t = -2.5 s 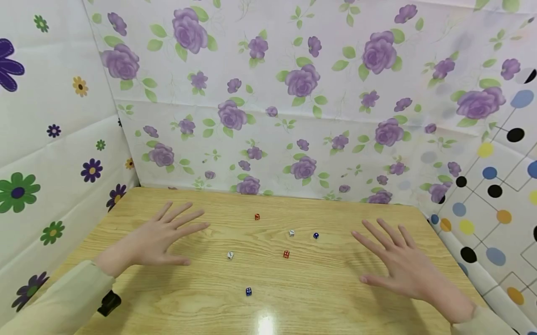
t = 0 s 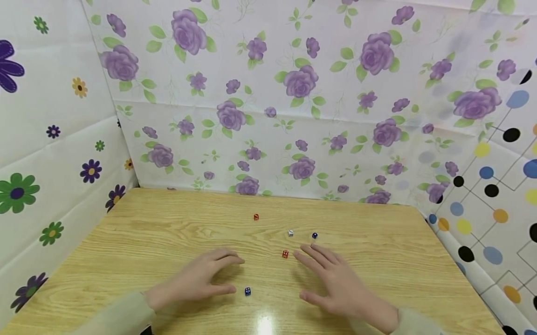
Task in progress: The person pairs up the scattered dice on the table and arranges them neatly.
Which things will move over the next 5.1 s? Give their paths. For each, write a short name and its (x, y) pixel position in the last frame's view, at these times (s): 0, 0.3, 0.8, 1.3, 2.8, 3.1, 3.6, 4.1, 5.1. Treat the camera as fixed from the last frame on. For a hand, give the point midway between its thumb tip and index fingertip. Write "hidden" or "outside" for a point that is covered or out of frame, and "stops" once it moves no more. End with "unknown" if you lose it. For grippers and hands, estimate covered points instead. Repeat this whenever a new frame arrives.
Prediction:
blue die: (248, 291) (248, 291) (248, 291) (247, 292) (265, 287) (268, 286) stops
left hand: (238, 271) (242, 275) (246, 282) (245, 289) (261, 285) (264, 284) stops
right hand: (294, 268) (287, 272) (278, 274) (271, 280) (271, 279) (272, 280) (271, 281) stops

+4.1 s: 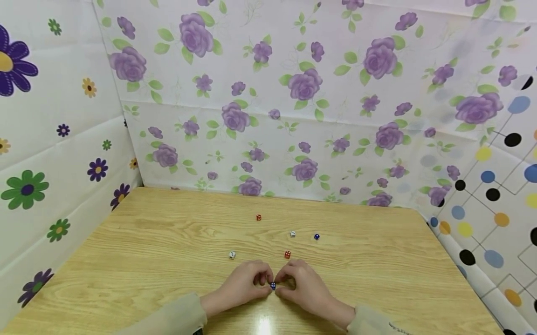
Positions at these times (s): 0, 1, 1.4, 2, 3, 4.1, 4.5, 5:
blue die: (317, 236) (317, 236) (317, 236) (317, 236) (317, 237) (314, 243) (310, 251) (304, 262)
right hand: (273, 283) (271, 284) (275, 277) (308, 224) (312, 234) (311, 242) (306, 250) (300, 260)

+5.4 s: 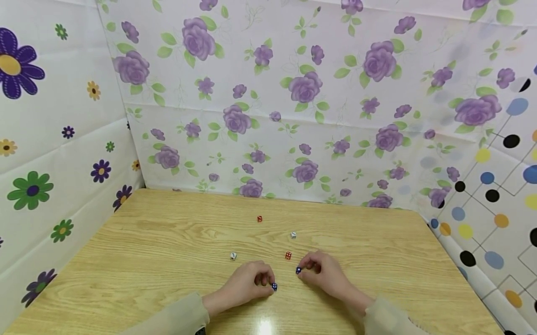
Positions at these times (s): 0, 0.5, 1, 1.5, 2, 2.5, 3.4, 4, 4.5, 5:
blue die: (299, 270) (290, 279) (285, 283) (281, 286) stops
right hand: (295, 269) (286, 278) (282, 281) (277, 284) (277, 285) (277, 285) (277, 285) (277, 284) (281, 277) (285, 253)

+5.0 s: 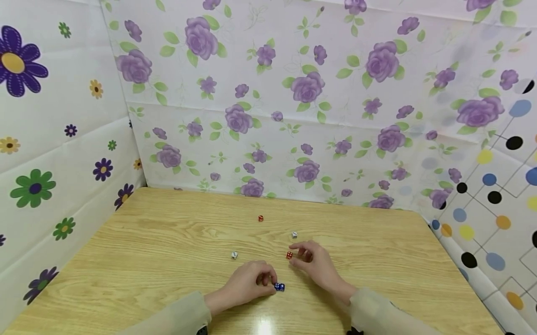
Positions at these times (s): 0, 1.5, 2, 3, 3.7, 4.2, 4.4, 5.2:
red die: (289, 255) (288, 257) (287, 263) (285, 271) stops
right hand: (286, 253) (285, 256) (284, 261) (282, 268) stops

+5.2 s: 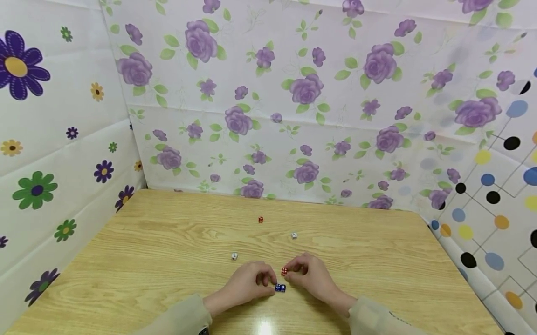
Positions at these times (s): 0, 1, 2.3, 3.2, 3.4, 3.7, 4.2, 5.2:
red die: (261, 220) (261, 220) (261, 219) (262, 233) (263, 238) (267, 248) (271, 258) (277, 269)
left hand: (272, 284) (259, 222) (257, 218) (258, 233) (260, 237) (264, 246) (268, 257) (273, 268)

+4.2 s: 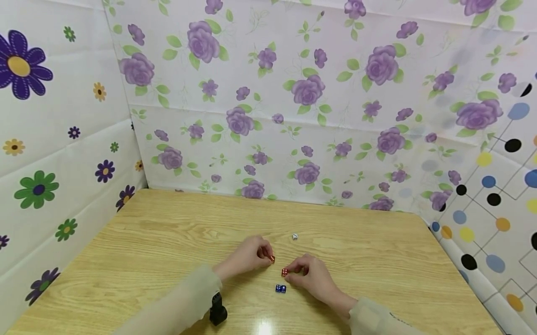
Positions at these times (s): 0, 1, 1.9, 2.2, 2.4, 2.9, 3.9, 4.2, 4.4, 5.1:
red die: (272, 259) (278, 270) stops
left hand: (269, 258) (273, 268) (274, 270) (274, 270) (274, 270) (275, 270) (274, 270) (274, 269) (275, 270) (253, 242)

